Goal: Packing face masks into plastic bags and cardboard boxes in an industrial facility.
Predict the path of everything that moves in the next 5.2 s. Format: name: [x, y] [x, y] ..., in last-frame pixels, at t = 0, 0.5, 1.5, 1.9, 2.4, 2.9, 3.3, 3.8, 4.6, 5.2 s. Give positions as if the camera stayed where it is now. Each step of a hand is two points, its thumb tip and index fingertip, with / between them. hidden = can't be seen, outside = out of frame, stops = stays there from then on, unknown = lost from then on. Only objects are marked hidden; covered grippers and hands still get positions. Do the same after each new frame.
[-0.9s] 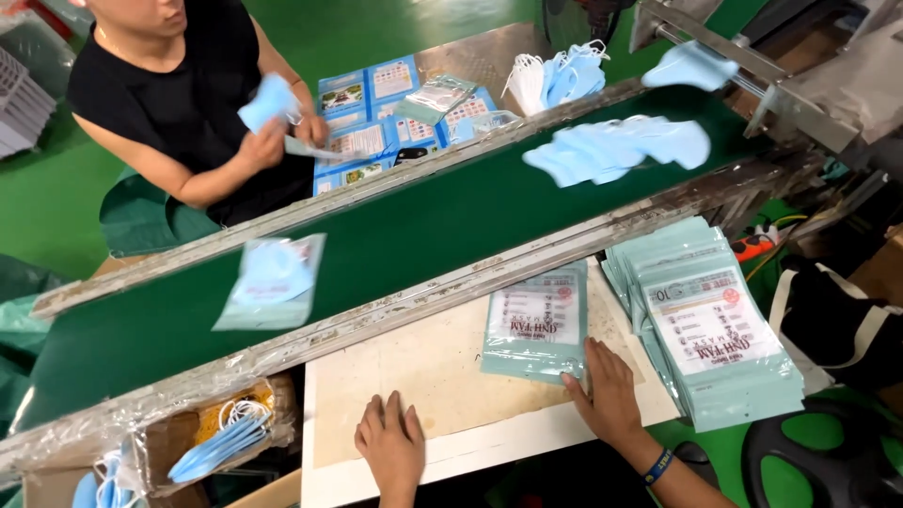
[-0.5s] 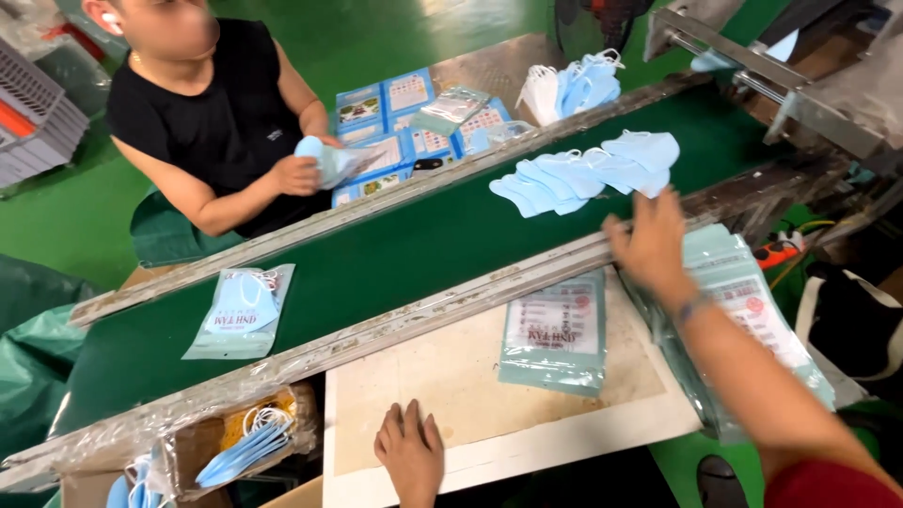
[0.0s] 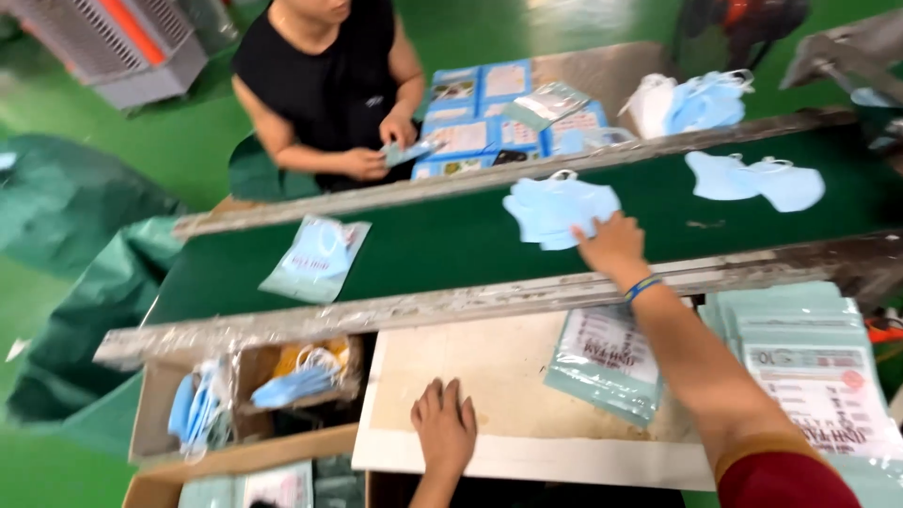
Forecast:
stack of blue face masks: [562, 209] [525, 217] [488, 398] [494, 382] [505, 480] [569, 467] [537, 430] [500, 367] [559, 471] [567, 460]
printed plastic mask bag: [608, 358] [608, 358] [608, 358] [608, 358] [608, 358] [599, 345] [588, 366] [583, 371] [586, 469] [587, 458]
left hand: [469, 402]/[455, 380] [509, 219]/[478, 230] [520, 430]/[502, 368] [514, 415]/[516, 379] [508, 456]/[509, 434] [587, 484]/[592, 451] [556, 441]/[567, 417] [548, 375]/[548, 370] [575, 470]/[582, 443] [583, 451]/[575, 436]
right hand: [577, 232]/[598, 225] [538, 245]/[551, 226] [533, 410]/[541, 386] [546, 407]/[540, 383] [601, 386]/[599, 373] [606, 384]/[602, 367] [597, 366]/[581, 364] [543, 407]/[543, 362] [609, 448]/[600, 431] [622, 440]/[624, 437]

